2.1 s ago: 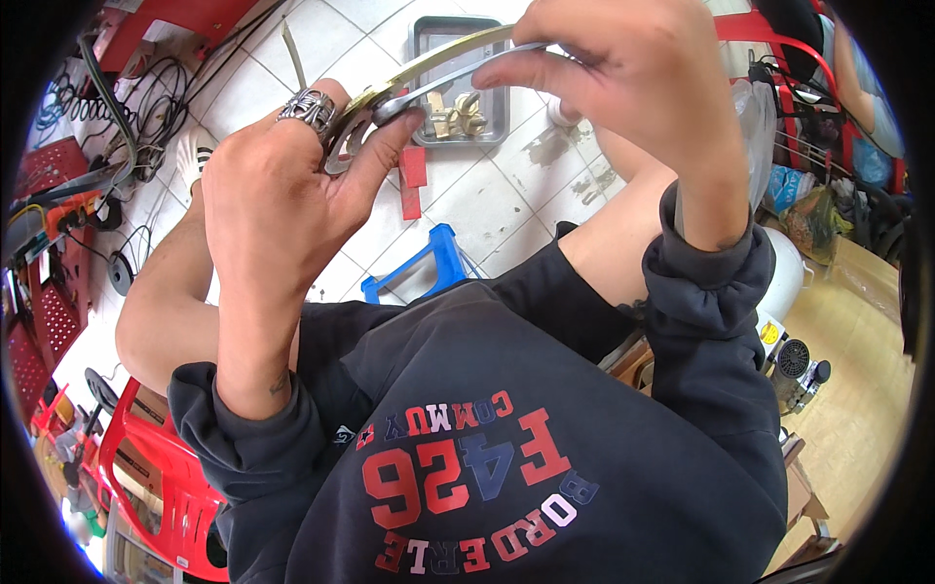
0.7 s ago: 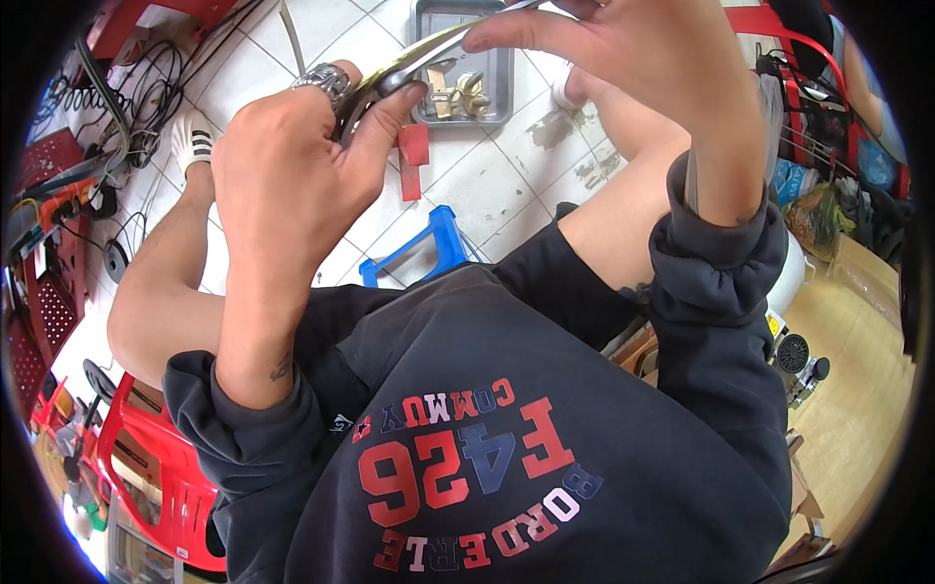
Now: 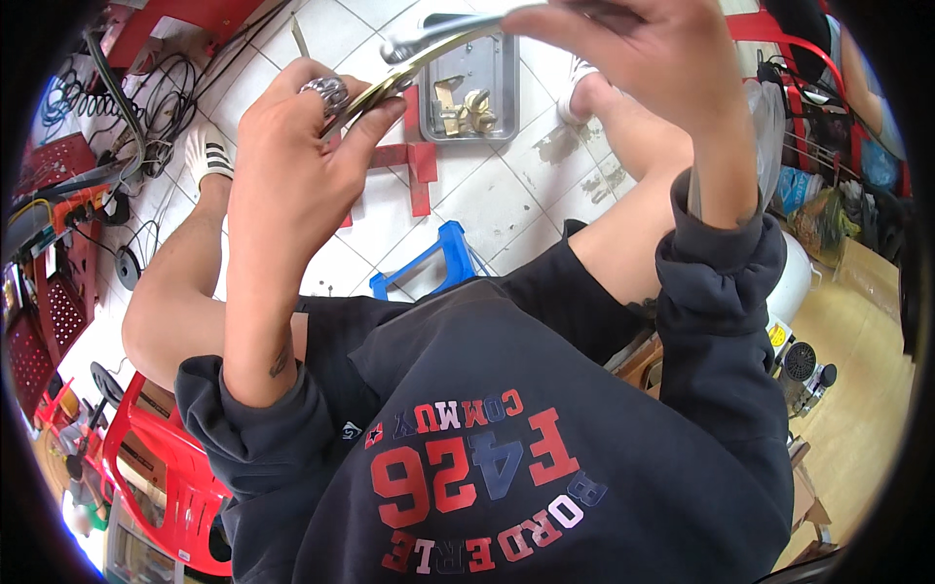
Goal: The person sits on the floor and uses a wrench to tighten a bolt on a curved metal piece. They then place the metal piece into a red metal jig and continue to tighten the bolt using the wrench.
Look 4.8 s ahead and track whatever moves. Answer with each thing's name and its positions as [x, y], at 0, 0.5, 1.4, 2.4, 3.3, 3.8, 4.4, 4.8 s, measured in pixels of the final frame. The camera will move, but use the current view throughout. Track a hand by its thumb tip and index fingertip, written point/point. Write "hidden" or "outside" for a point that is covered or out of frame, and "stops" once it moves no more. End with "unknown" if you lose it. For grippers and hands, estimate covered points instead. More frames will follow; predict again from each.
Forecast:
curved brass-colored metal piece with slotted arm: [384, 85] [383, 83] [403, 102] [403, 121] [402, 121] [421, 134] [430, 124] [427, 133]
silver socket wrench: [460, 25] [469, 51] [481, 73] [477, 103] [458, 113] [489, 110] [489, 110] [490, 120]
left hand: [385, 109]/[370, 101] [385, 115]/[380, 107] [397, 124]/[392, 123] [398, 146]/[373, 135] [392, 141]/[370, 130] [383, 171]/[369, 162] [375, 157]/[383, 132] [380, 159]/[391, 134]
right hand: [506, 28]/[562, 21] [491, 57]/[557, 28] [499, 66]/[565, 47] [497, 150]/[458, 85] [475, 123]/[459, 99] [514, 106]/[508, 89] [518, 108]/[517, 92] [522, 123]/[517, 102]

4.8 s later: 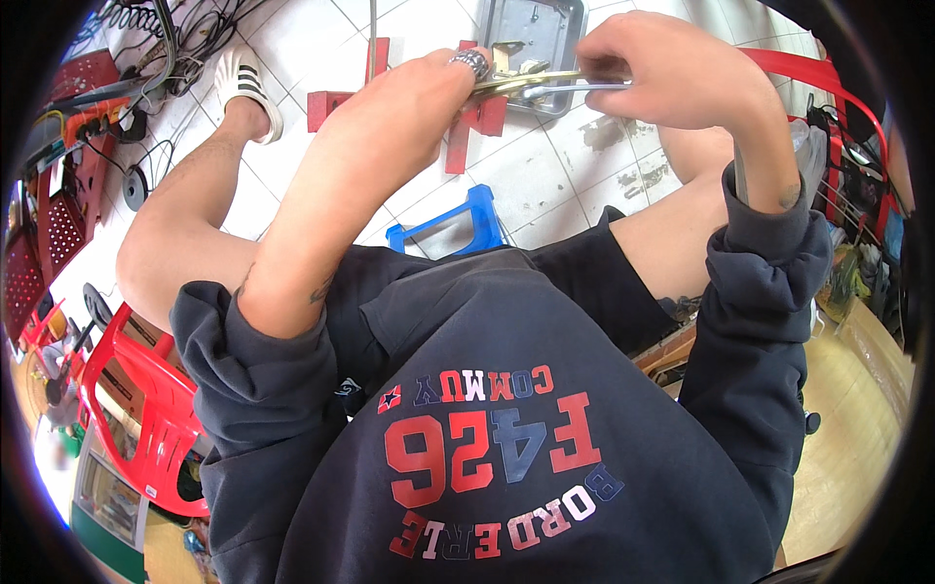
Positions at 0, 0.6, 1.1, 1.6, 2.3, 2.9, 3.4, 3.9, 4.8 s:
curved brass-colored metal piece with slotted arm: [507, 83] [504, 91] [486, 87] [451, 73] [443, 33] [458, 33] [450, 45] [445, 75] [480, 42]
silver socket wrench: [577, 88] [578, 88] [557, 99] [534, 56] [554, 1] [536, 20] [520, 23] [505, 52] [571, 60]
left hand: [446, 99]/[466, 76] [461, 115]/[455, 92] [429, 112]/[433, 85] [437, 129]/[426, 98] [415, 78]/[405, 37] [431, 73]/[408, 43] [436, 79]/[417, 60] [434, 108]/[421, 90] [435, 89]/[415, 58]
right hand: [610, 99]/[607, 77] [601, 90]/[601, 69] [591, 104]/[591, 87] [557, 74]/[561, 65] [554, 3]/outside [567, 20]/[574, 14] [551, 24]/[568, 16] [531, 59]/[530, 30] [556, 65]/[513, 26]

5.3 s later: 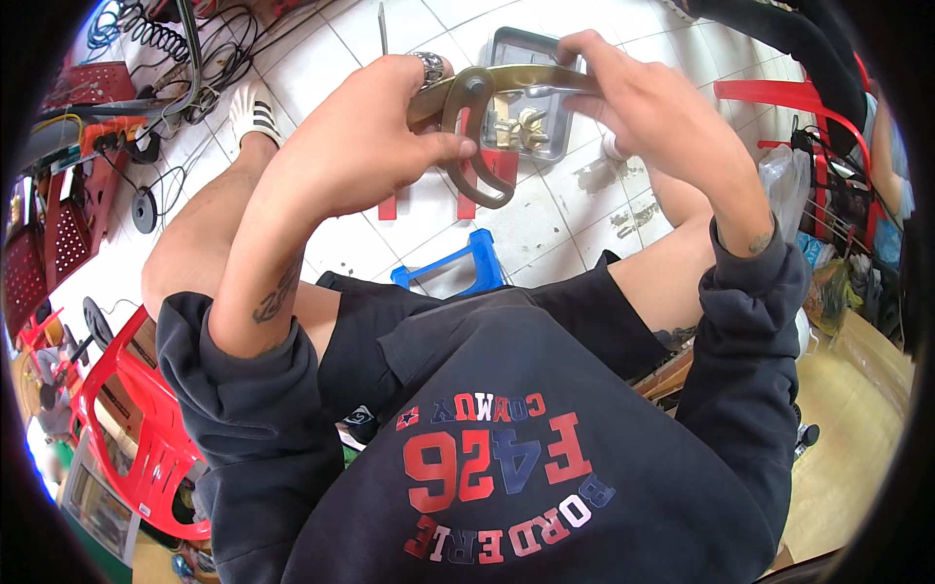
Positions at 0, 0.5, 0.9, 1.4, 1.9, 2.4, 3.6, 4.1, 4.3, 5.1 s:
curved brass-colored metal piece with slotted arm: [473, 86] [473, 102] [494, 102] [494, 97] [500, 78] [506, 85] [507, 88] [496, 73] [499, 65] [504, 81]
silver socket wrench: [567, 92] [562, 115] [518, 111] [517, 106] [515, 92] [530, 97] hidden [527, 91] [538, 82] [546, 90]
left hand: [457, 143]/[427, 117] [448, 145]/[423, 118] [483, 135]/[455, 137] [492, 121]/[451, 124] [490, 110]/[446, 109] [489, 121]/[457, 122] [480, 112]/[449, 103] [506, 105]/[425, 118] [512, 102]/[428, 112] [434, 110]/[422, 103]
right hand: [583, 99]/[573, 61] [575, 118]/[561, 94] [540, 115]/[551, 105] [535, 111]/[542, 97] [535, 98]/[542, 87] [534, 103]/[551, 86] [576, 94]/[552, 63] [559, 75]/[558, 36] [567, 69]/[551, 18] [555, 67]/[565, 54]

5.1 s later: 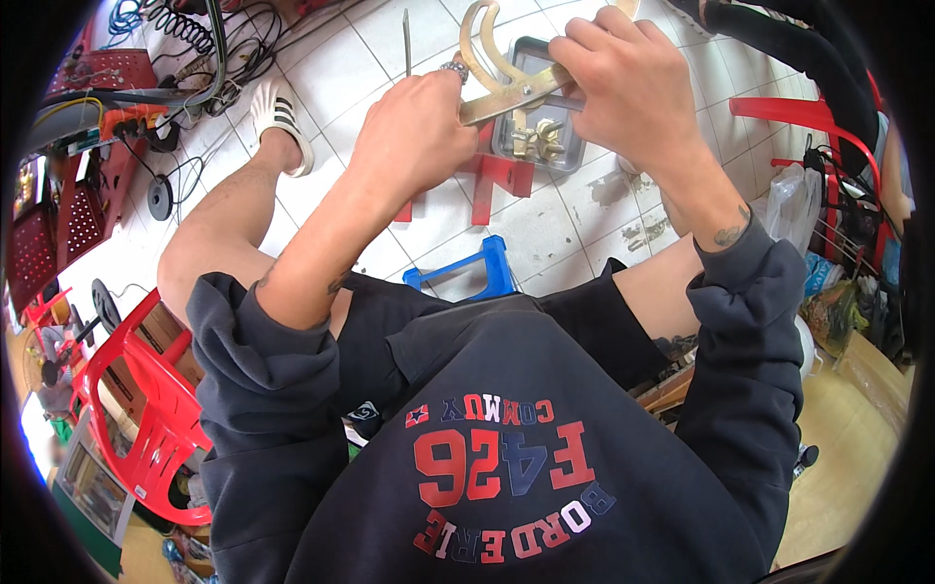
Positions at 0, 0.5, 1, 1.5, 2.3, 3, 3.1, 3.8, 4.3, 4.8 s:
curved brass-colored metal piece with slotted arm: [522, 92] [526, 98] [529, 113] [480, 44] [440, 67] [492, 89] [505, 99] [506, 116] [482, 42] [470, 37]
silver socket wrench: [561, 102] [571, 107] [568, 123] [593, 5] [607, 58] [613, 74] [618, 76] [609, 65] [586, 26] [576, 28]
left hand: [453, 117]/[442, 110] [454, 122]/[441, 113] [453, 129]/[439, 117] [492, 77]/[523, 113] outside/[512, 20] [514, 53]/[575, 131] [519, 141]/[585, 162] [506, 159]/[530, 177] [444, 38]/[501, 112] [473, 50]/[473, 122]
right hand: [571, 81]/[581, 68] [581, 88]/[576, 72] [579, 103]/[580, 96] [579, 26]/[576, 8] [559, 71]/[555, 99] [604, 88]/[631, 85] [615, 88]/[640, 86] [612, 76]/[626, 66] [563, 44]/[574, 42] [555, 37]/[568, 30]

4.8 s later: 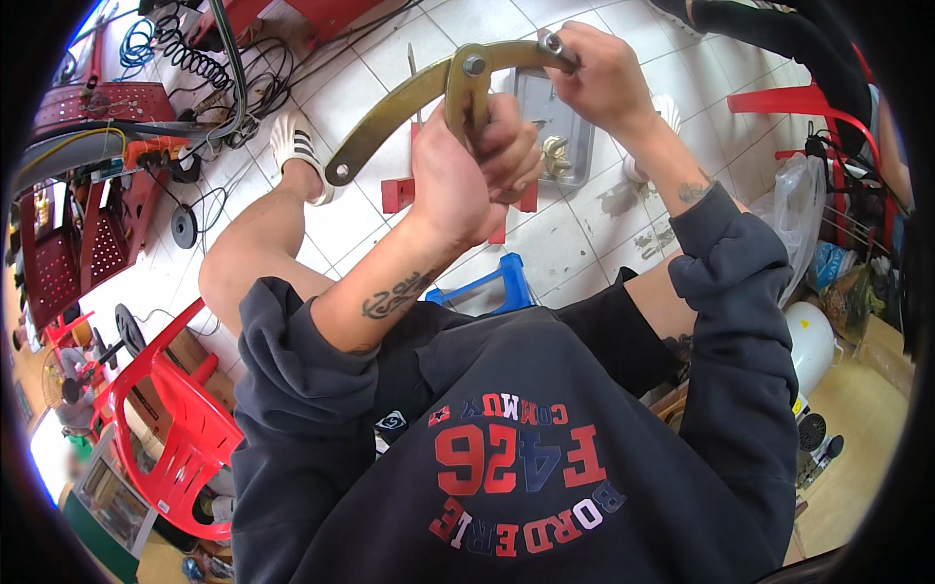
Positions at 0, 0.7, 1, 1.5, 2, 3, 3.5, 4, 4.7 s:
curved brass-colored metal piece with slotted arm: [469, 69] [487, 69] [583, 8] [576, 81] [564, 96] stops
silver socket wrench: [561, 53] [578, 56] [624, 50] [604, 113] [586, 110] [628, 3] [667, 65] [611, 90] [442, 188]
left hand: [469, 87]/[474, 149] [475, 88]/[473, 144] [437, 61]/[443, 55] [338, 27]/[338, 17] [397, 35]/[405, 45] [784, 320]/[753, 247] [720, 522]/[691, 510] [692, 438]/[712, 400] [333, 139]/[346, 146]
right hand: [543, 63]/[554, 56] [555, 57]/[561, 56] [609, 65]/[622, 87] [604, 123]/[612, 129] [578, 108]/[595, 123] [639, 13]/[645, 18] [697, 21]/[691, 27] [785, 38]/[776, 37] [441, 219]/[441, 222]

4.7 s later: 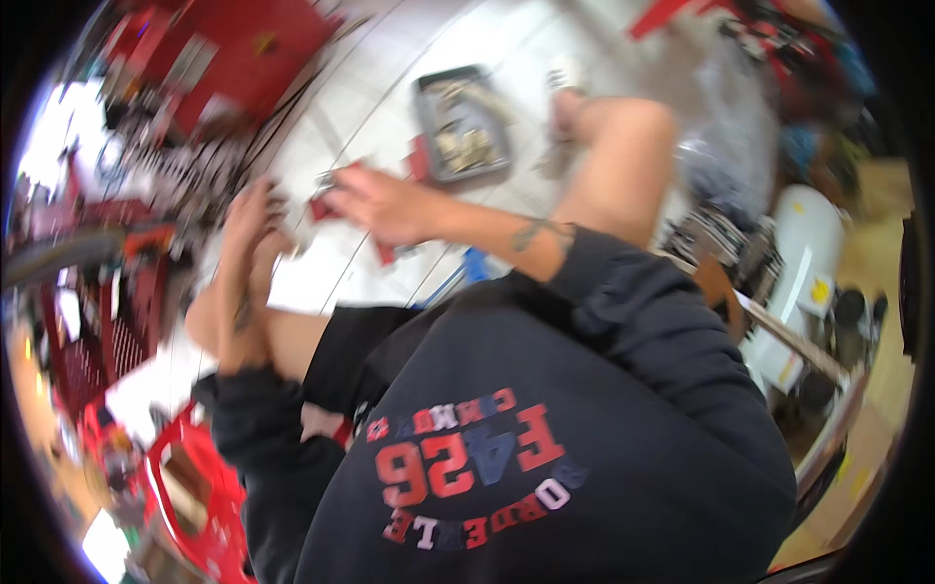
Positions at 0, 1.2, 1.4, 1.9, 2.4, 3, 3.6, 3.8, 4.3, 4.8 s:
silver socket wrench: [327, 181] [318, 221] [325, 229] [353, 260] [359, 245] [347, 266] [348, 265] [350, 261] [342, 253] [339, 219]
left hand: [262, 184]/[278, 190] [328, 237]/[324, 229] [344, 245]/[344, 233] [359, 247]/[364, 245] [362, 235]/[364, 229] [350, 242]/[354, 233] [353, 239]/[356, 232] [353, 235]/[356, 229] [352, 237]/[351, 229] [352, 235]/[338, 214]
right hand: [329, 201]/[340, 209] [377, 235]/[364, 212] [367, 222]/[362, 208] [367, 216]/[363, 213] [362, 209]/[366, 213] [347, 181]/[343, 197] [345, 160]/[340, 182] [364, 179]/[360, 194] [366, 207]/[367, 212] [372, 204]/[371, 206]

